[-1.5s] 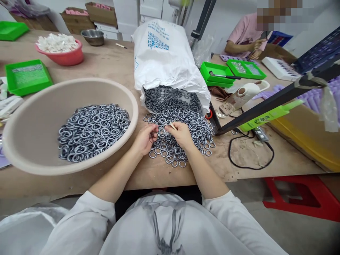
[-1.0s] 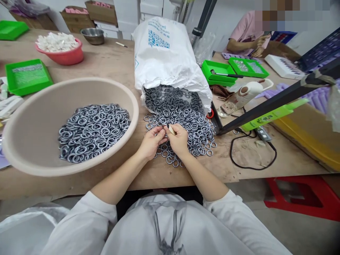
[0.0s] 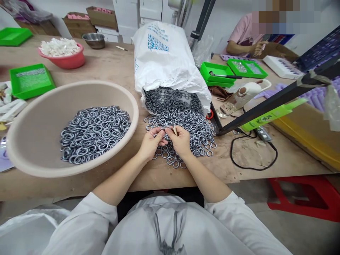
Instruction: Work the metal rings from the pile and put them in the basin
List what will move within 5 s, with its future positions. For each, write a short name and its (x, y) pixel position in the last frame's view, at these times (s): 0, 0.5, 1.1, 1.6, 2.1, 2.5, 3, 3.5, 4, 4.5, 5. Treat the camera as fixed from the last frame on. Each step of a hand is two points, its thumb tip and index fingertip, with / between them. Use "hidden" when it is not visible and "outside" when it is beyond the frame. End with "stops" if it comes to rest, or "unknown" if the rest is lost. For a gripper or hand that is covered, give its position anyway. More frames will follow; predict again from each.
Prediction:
small cream-handled trimming knife: (175, 131) (173, 132) (176, 130) (167, 136) (172, 134) (175, 133) (168, 140) (168, 140) (178, 131) (187, 123) (183, 122)
left hand: (166, 131)/(164, 129) (165, 131)/(165, 127) (165, 130)/(161, 129) (164, 130)/(160, 130) (167, 134)/(163, 132) (170, 138)/(163, 136) (168, 137)/(163, 135) (168, 136)/(162, 135) (171, 141)/(165, 138) (167, 135)/(164, 130) (159, 138)/(157, 131)
right hand: (166, 128)/(168, 134) (164, 131)/(163, 128) (168, 130)/(167, 133) (160, 139)/(166, 142) (164, 136)/(164, 130) (166, 134)/(168, 136) (161, 141)/(168, 144) (161, 142)/(169, 145) (169, 131)/(176, 138) (180, 122)/(182, 119) (179, 122)/(179, 123)

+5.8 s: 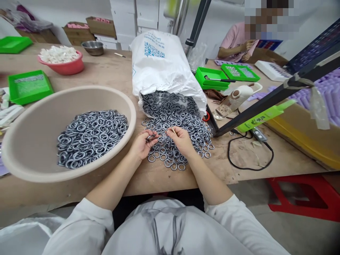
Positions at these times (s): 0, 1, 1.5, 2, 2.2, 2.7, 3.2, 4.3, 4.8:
small cream-handled trimming knife: (174, 132) (172, 133) (170, 135) (159, 145) (157, 146) (156, 146) (158, 143) (170, 137) (166, 131)
bunch of grey metal rings: (150, 138) (149, 139) (149, 139) (150, 143) (149, 145) (149, 145) (149, 143) (161, 140) (156, 143)
left hand: (153, 135)/(150, 134) (150, 135)/(151, 135) (151, 137)/(150, 135) (153, 137)/(152, 136) (153, 139)/(152, 137) (152, 139)/(150, 139) (151, 132)/(151, 134) (165, 134)/(163, 139) (161, 130)/(158, 139)
right hand: (166, 131)/(166, 134) (165, 133)/(165, 135) (162, 136)/(162, 137) (156, 147)/(152, 145) (156, 149)/(151, 146) (155, 149)/(151, 148) (155, 146)/(153, 144) (159, 139)/(162, 134) (161, 138)/(163, 143)

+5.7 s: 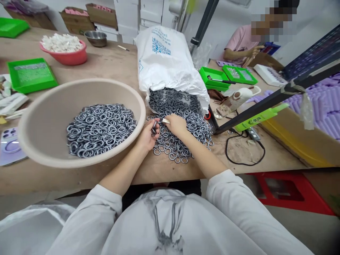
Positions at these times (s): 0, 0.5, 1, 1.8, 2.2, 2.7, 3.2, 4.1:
small cream-handled trimming knife: (165, 121) (176, 127) (175, 129) (178, 132) (179, 134) (203, 139) (209, 148) (196, 148)
bunch of grey metal rings: (155, 128) (163, 135) (165, 141) (161, 139) (167, 146) hidden hidden hidden
left hand: (157, 120)/(158, 120) (172, 127)/(168, 134) (175, 131)/(169, 139) (172, 131)/(165, 139) (178, 136)/(169, 145) (144, 123)/(147, 115) (148, 143)/(150, 137) (157, 151)/(160, 142)
right hand: (165, 122)/(166, 121) (170, 125)/(175, 134) (172, 130)/(171, 130) unknown

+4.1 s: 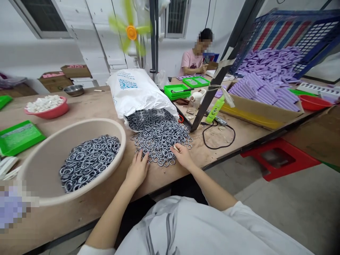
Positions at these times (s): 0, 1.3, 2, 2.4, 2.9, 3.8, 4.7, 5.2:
small cream-handled trimming knife: (176, 149) (161, 142) (157, 145) (156, 145) (154, 151) (152, 145) stops
left hand: (147, 163)/(148, 155) (149, 145)/(149, 147) (150, 147)/(149, 147) (150, 145)/(151, 154) (149, 145)/(148, 153) (142, 144)/(142, 143) (150, 146)/(150, 152) (148, 145)/(148, 154)
right hand: (170, 148)/(177, 153) (156, 144)/(156, 145) (150, 146)/(153, 145) (150, 145)/(152, 148) (150, 153)/(155, 156) (152, 146)/(153, 147) (146, 146)/(149, 146) (146, 143)/(149, 147)

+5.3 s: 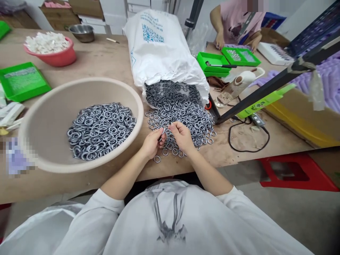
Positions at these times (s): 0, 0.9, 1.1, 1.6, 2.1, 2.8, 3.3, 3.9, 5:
small cream-handled trimming knife: (175, 127) (161, 158) (159, 157) (179, 132) (176, 133) (174, 134) (176, 134) (176, 135) (172, 130)
bunch of grey metal rings: (161, 137) (156, 130) (155, 131) (169, 137) (169, 138) (166, 138) stops
left hand: (166, 127)/(163, 137) (159, 124)/(160, 123) (157, 126)/(158, 125) (172, 132)/(169, 139) (173, 132)/(169, 138) (172, 132)/(167, 140) (173, 133)/(167, 140) (173, 134)/(168, 140) (169, 131)/(165, 139)
right hand: (168, 126)/(168, 132) (157, 158)/(160, 151) (160, 157)/(159, 156) (171, 131)/(170, 136) (170, 133)/(168, 131) (167, 134)/(168, 135) (168, 133)/(169, 136) (168, 134)/(169, 136) (163, 132)/(166, 132)

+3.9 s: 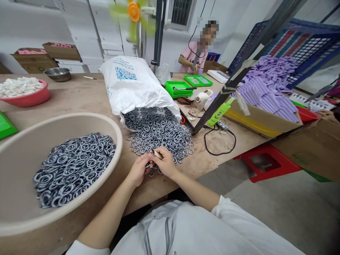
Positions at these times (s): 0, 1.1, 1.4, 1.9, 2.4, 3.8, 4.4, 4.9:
small cream-handled trimming knife: (157, 154) (153, 151) (151, 147) (150, 156) (160, 136) (155, 148) (152, 156) (155, 154)
left hand: (154, 154)/(151, 160) (150, 152)/(148, 160) (149, 151)/(147, 159) (145, 148)/(145, 157) (150, 151)/(148, 161) (148, 149)/(148, 158) (147, 149)/(145, 158) (152, 154)/(150, 162)
right hand: (150, 155)/(151, 157) (144, 154)/(148, 153) (145, 151)/(147, 150) (146, 157)/(149, 160) (157, 137)/(162, 145) (148, 149)/(149, 152) (147, 158)/(152, 163) (148, 155)/(152, 154)

